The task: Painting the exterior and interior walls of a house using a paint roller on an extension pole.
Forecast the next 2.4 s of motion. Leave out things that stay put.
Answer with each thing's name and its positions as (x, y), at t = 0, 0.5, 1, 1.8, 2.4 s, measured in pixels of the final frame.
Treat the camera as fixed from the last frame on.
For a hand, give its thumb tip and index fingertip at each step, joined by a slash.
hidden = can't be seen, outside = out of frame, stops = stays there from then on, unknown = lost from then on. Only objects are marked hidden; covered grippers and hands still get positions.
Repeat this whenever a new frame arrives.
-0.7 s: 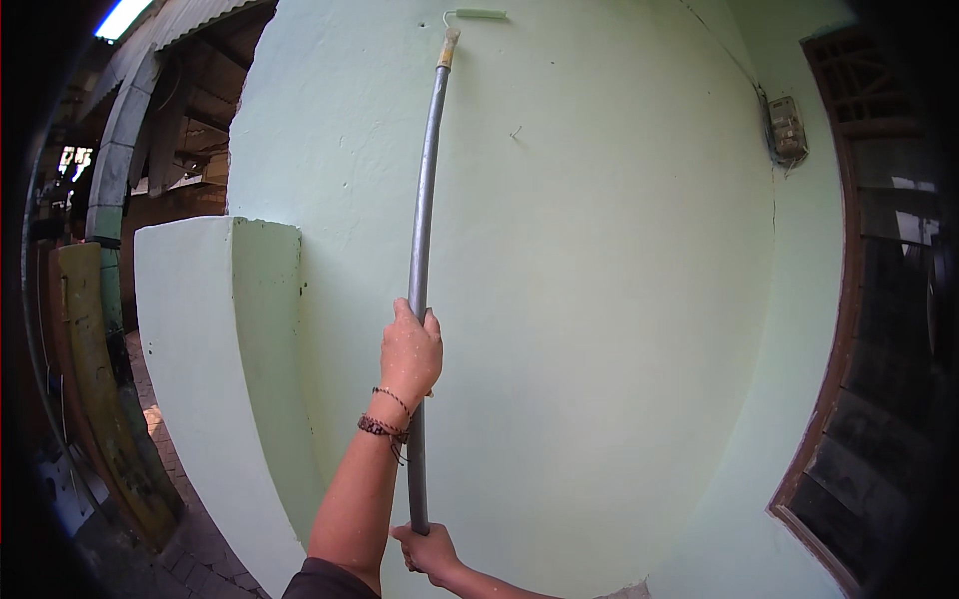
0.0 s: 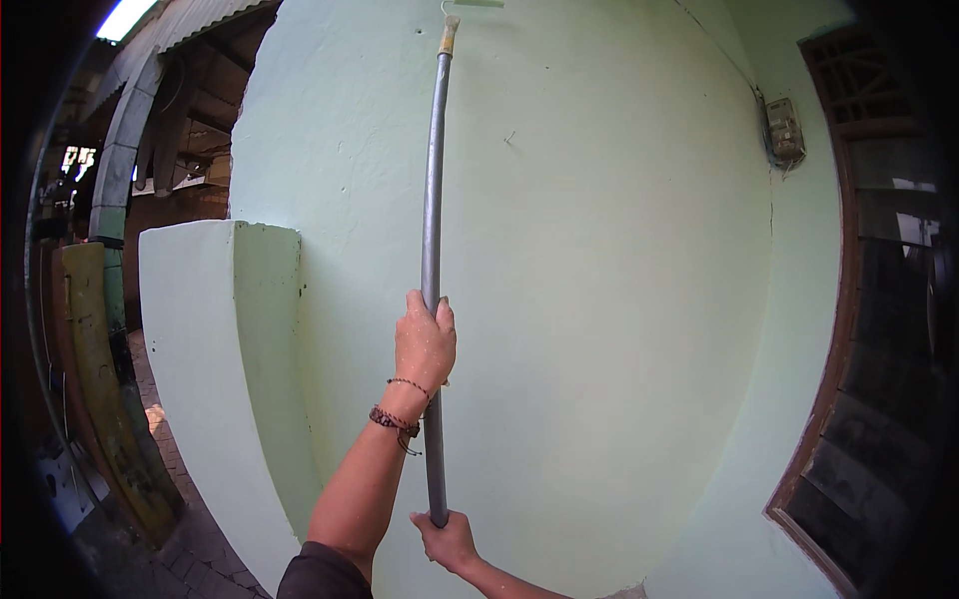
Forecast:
paint roller on extension pole: (432, 240) (433, 307) (496, 428) outside hidden
left hand: (442, 303)/(427, 312) (444, 397)/(426, 398) (540, 533)/(531, 544) unknown
right hand: (412, 513)/(425, 533) (423, 559)/(433, 569) outside unknown

